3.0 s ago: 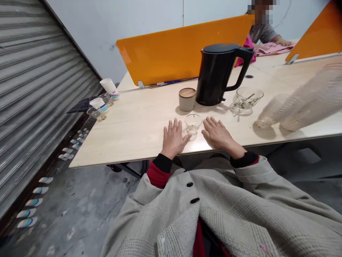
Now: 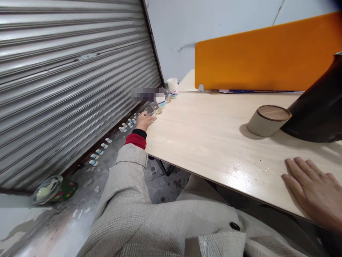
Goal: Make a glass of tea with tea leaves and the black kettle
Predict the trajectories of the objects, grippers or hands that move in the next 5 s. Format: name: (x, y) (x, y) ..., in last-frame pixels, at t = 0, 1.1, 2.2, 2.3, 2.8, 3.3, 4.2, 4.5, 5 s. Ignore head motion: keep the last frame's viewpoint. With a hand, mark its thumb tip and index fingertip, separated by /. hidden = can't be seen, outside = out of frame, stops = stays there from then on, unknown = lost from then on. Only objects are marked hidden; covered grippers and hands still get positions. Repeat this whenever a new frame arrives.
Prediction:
clear plastic cup: hidden hidden outside outside outside outside (318, 155) (288, 157) (283, 154)
left hand: (157, 117)/(150, 112) (159, 121)/(154, 118) (240, 164)/(238, 156) (240, 165)/(239, 156) (242, 166)/(239, 158) (242, 167)/(240, 158) (240, 166)/(241, 158) stops
right hand: (285, 179)/(285, 163) (285, 174)/(280, 159) outside outside outside outside (316, 154)/(304, 158) (289, 156)/(284, 163) (281, 158)/(277, 163)

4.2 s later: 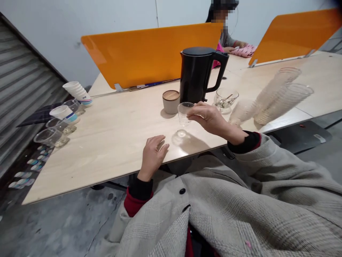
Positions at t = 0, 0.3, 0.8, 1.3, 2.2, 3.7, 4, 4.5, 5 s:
clear plastic cup: (185, 116) (178, 124) (178, 123) (175, 120) stops
beige ceramic tea jar: (171, 104) (171, 104) (171, 104) (171, 104) hidden (180, 140) (182, 139) (185, 138) (185, 138)
round wooden lid: (171, 95) (171, 95) (171, 95) (171, 95) hidden (183, 130) (185, 126) (205, 125) (206, 124)
left hand: (167, 144)/(166, 138) (168, 144)/(167, 138) (167, 145)/(167, 139) (167, 146)/(167, 139) (168, 145)/(168, 139) (191, 144)/(177, 123) (192, 146)/(177, 125) (191, 147)/(176, 126) (188, 147)/(173, 125)
right hand: (189, 116)/(188, 120) (182, 123)/(183, 128) (182, 126)/(183, 130) (180, 121)/(180, 125) unknown

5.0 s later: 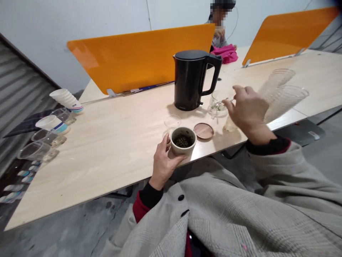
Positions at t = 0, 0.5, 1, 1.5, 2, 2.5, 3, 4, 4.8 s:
long golden spoon: (221, 103) (220, 102) (223, 96) (214, 111) (199, 136) (192, 129) (191, 131) (195, 122) (186, 111)
right hand: (223, 101)/(230, 89) (228, 97)/(228, 98) (232, 88)/(234, 88) unknown

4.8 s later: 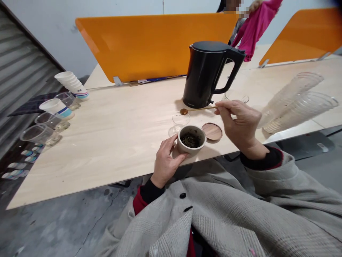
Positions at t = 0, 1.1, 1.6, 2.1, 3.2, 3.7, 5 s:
beige ceramic tea jar: (191, 142) (190, 142) (190, 142) (190, 142) (192, 144) (186, 146) (165, 101)
round wooden lid: (212, 131) (212, 131) (212, 131) (212, 131) (215, 127) (190, 140) (165, 92)
long golden spoon: (201, 109) (215, 94) (251, 91) (237, 99) (240, 102) stops
left hand: (188, 154)/(180, 134) (187, 153)/(180, 135) (186, 152)/(179, 134) (186, 151)/(179, 134) (194, 157)/(181, 135) (197, 156)/(182, 134) (170, 105)/(161, 92)
right hand: (217, 108)/(209, 109) (241, 92)/(234, 91) (269, 84)/(263, 81) (250, 92)/(244, 93) (208, 136)/(207, 114) (186, 152)/(177, 133) (208, 137)/(200, 130)

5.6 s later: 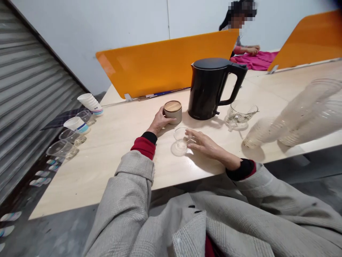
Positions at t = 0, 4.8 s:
black electric kettle: (208, 89) (237, 137)
left hand: (177, 119)/(171, 104) (243, 168)/(215, 142)
right hand: (186, 144)/(182, 130) (282, 98)/(292, 118)

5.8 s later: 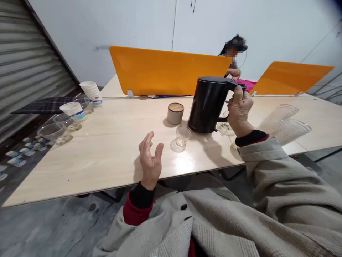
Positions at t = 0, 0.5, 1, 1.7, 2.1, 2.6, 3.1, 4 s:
black electric kettle: (209, 104) (206, 101) (204, 98) stops
left hand: (162, 143)/(154, 133) (161, 144)/(157, 135) (161, 144)/(158, 136) (171, 145)/(165, 132) (174, 145)/(166, 135) (175, 146)/(172, 137) (174, 146)/(168, 136) (174, 146)/(167, 136)

